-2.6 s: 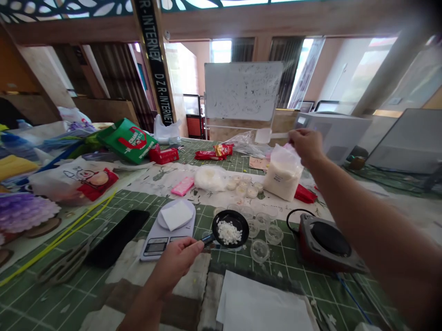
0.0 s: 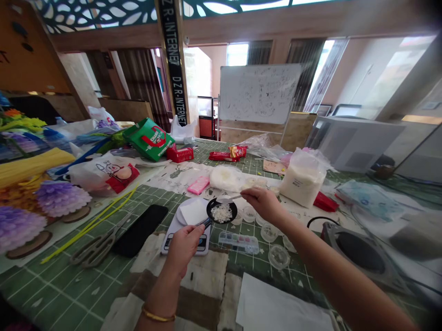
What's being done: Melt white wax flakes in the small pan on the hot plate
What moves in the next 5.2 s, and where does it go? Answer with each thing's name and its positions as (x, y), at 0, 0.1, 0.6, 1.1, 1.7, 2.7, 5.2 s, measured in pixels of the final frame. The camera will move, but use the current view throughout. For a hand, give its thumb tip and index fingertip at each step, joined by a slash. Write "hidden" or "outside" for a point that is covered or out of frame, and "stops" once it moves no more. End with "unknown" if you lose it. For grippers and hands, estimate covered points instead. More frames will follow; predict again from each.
white plastic scoop: (226, 199) (225, 197) (228, 168) (228, 180) hidden (236, 197) hidden
right hand: (244, 197)/(241, 195) (243, 197)/(240, 195) (230, 161)/(232, 160) (231, 172)/(232, 173) unknown

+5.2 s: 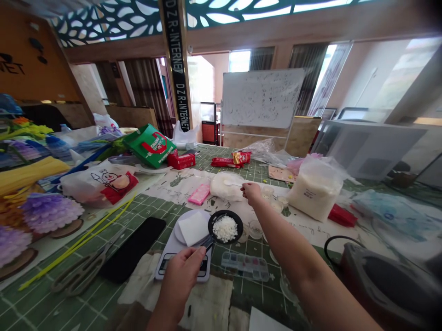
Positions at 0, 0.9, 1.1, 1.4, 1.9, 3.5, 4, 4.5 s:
small black pan with wooden handle: (225, 227) (241, 238) (251, 243) (261, 250) (270, 254) hidden (267, 253) (282, 270)
white plastic scoop: hidden (252, 222) (262, 227) (272, 230) (301, 220) (335, 172) (357, 162) (308, 245)
left hand: (208, 245)/(205, 257) (220, 253)/(213, 263) (227, 258)/(220, 268) (234, 264)/(228, 273) (242, 272)/(234, 277) unknown

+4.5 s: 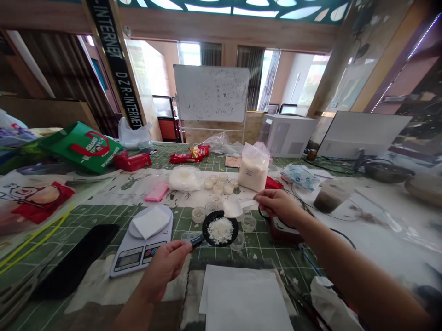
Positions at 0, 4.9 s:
small black pan with wooden handle: (220, 229) (296, 215)
left hand: (195, 241)/(191, 253) (366, 321)/(339, 329)

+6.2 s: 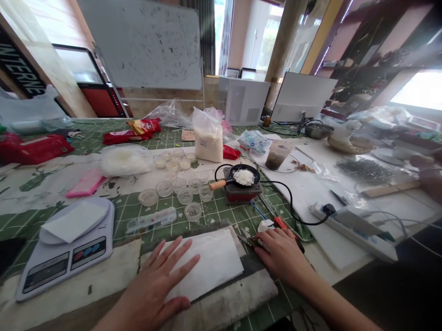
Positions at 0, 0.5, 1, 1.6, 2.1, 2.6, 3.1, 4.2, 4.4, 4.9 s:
thin blue stirring tool: (261, 212) (261, 212) (261, 212) (257, 207) (249, 211) (243, 235) (240, 213) (262, 176) (263, 177) (256, 177)
left hand: (188, 293)/(199, 256) (199, 288)/(201, 273) (215, 261)/(207, 276) (216, 257)/(206, 272) (217, 245)/(215, 248) (244, 233)/(241, 231) (236, 208)/(233, 209) (219, 248)/(208, 264) stops
right hand: (258, 246)/(256, 242) (250, 233)/(256, 236) (279, 196)/(279, 201) (265, 212)/(262, 215) (251, 215)/(251, 216) (239, 236)/(248, 229) (262, 238)/(258, 228) (268, 179)/(266, 178) (269, 181)/(269, 178) (267, 181)/(263, 181)

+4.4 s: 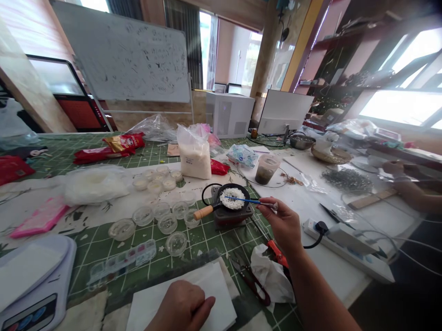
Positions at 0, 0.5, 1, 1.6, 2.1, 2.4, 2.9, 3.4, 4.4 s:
thin blue stirring tool: (253, 201) (246, 203) (250, 200) (250, 196) (244, 202) (232, 208) (239, 205) (236, 196) (234, 205)
left hand: (208, 295)/(196, 319) (210, 296)/(197, 318) (211, 297)/(197, 318) (207, 247)/(204, 230) (219, 242)/(211, 211) (210, 247)/(200, 215) (222, 306)/(227, 286) (235, 308)/(221, 316) (236, 314)/(218, 317)
right hand: (260, 205)/(260, 201) (257, 206)/(253, 205) (268, 200)/(262, 200) (269, 194)/(265, 196) (263, 198)/(261, 198) (254, 203)/(250, 203) (251, 204)/(248, 203) (249, 198)/(246, 197) (251, 205)/(247, 204)

